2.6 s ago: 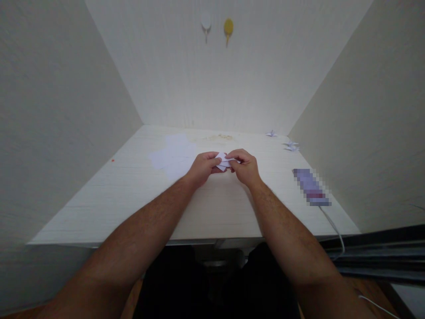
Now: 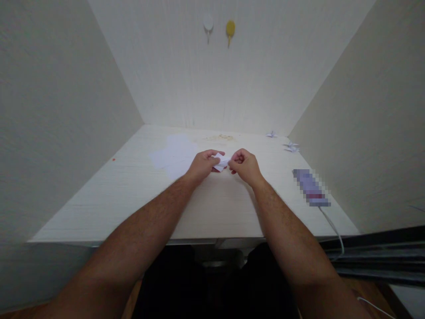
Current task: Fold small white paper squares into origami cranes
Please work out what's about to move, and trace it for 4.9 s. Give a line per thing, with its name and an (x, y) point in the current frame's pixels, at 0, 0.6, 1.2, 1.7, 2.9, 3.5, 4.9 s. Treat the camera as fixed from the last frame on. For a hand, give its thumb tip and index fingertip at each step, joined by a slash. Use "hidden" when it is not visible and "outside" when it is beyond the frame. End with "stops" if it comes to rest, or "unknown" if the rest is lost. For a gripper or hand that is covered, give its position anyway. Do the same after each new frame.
right hand: (228, 163)/(233, 160) (228, 165)/(227, 164) (227, 162)/(229, 157) (231, 158)/(230, 161) (226, 158)/(226, 159) (226, 157)/(228, 155) (229, 154)/(231, 157)

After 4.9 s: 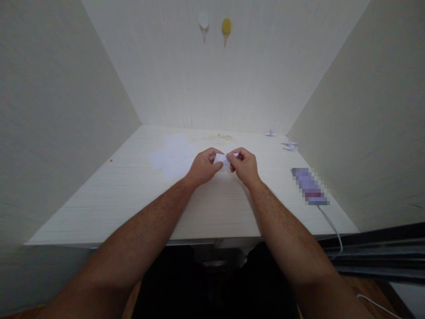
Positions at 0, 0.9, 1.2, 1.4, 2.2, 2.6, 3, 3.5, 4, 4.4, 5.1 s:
left hand: (223, 165)/(224, 157) (222, 161)/(219, 159) (224, 162)/(221, 162) (226, 163)/(222, 164) (224, 163)/(222, 165) (226, 163)/(222, 166) (225, 164)/(223, 165) (223, 162)/(221, 162) stops
right hand: (227, 154)/(229, 157) (227, 156)/(230, 160) (224, 159)/(228, 161) (224, 161)/(227, 164) (223, 163)/(228, 167) (224, 162)/(229, 167) (224, 166)/(228, 168) (228, 161)/(231, 163) (231, 158)/(232, 153) stops

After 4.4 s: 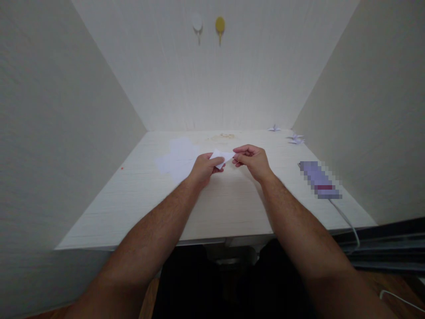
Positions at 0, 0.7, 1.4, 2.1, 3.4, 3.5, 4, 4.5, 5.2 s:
partly folded white paper crane: (223, 158) (224, 159) (225, 160) (227, 153) (220, 169) (221, 167) (224, 162) stops
left hand: (226, 160)/(224, 160) (226, 159)/(223, 162) (227, 161)/(225, 163) (217, 148)/(229, 161) (225, 166)/(225, 161) (225, 168)/(225, 160) (226, 170)/(227, 160) stops
right hand: (233, 156)/(234, 152) (233, 155)/(236, 154) (232, 156)/(234, 156) (234, 156)/(236, 156) (224, 173)/(224, 169) (224, 172)/(225, 170) (226, 165)/(231, 165) (227, 163)/(232, 163) (227, 167)/(229, 166)

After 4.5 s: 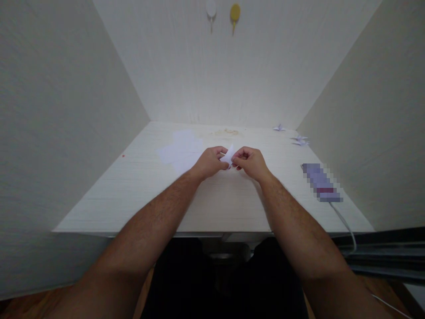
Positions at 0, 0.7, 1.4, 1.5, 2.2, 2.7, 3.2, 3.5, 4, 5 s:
partly folded white paper crane: (228, 158) (227, 158) (235, 180) (236, 179) (237, 176) (236, 175) (236, 176) (237, 175) (239, 173) (240, 173)
left hand: (229, 168)/(231, 158) (231, 167)/(231, 155) (230, 179)/(234, 180) (230, 180)/(234, 180) (230, 181)/(235, 180) (230, 181)/(235, 180) (230, 181)/(237, 181) (231, 180)/(236, 182) (236, 178)/(236, 179) (239, 176)/(236, 178)
right hand: (230, 159)/(235, 159) (230, 163)/(232, 162) (242, 182)/(237, 184) (242, 182)/(238, 184) (244, 179)/(241, 181) (240, 176)/(242, 179) (237, 177)/(241, 178) (239, 178)/(242, 176) (239, 178)/(242, 176) (242, 176)/(243, 176)

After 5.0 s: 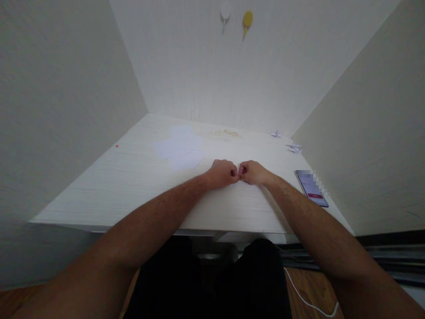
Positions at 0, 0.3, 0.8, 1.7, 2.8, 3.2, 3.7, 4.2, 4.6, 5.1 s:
left hand: (237, 177)/(234, 179) (236, 179)/(235, 180) (229, 184)/(236, 180) (224, 175)/(236, 178) (233, 178)/(237, 175) (233, 176)/(234, 178) (231, 176)/(236, 176) stops

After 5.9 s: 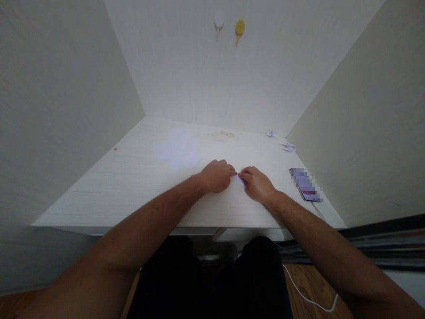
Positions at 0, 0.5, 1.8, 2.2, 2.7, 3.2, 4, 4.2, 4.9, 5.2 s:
partly folded white paper crane: (236, 178) (240, 175) (230, 155) (227, 160) (230, 153) stops
left hand: (228, 178)/(236, 177) (236, 176)/(232, 175) (231, 155)/(228, 162) (226, 155)/(223, 161) (226, 154)/(224, 160) (230, 154)/(227, 159) (230, 155)/(228, 160) (227, 154)/(226, 157) stops
right hand: (245, 180)/(238, 177) (246, 173)/(242, 170) (232, 154)/(233, 155) (233, 156)/(227, 157) (236, 152)/(236, 153) (230, 156)/(234, 158) (230, 156)/(233, 159) (230, 157)/(235, 151) (235, 159)/(230, 156) (232, 158)/(230, 158)

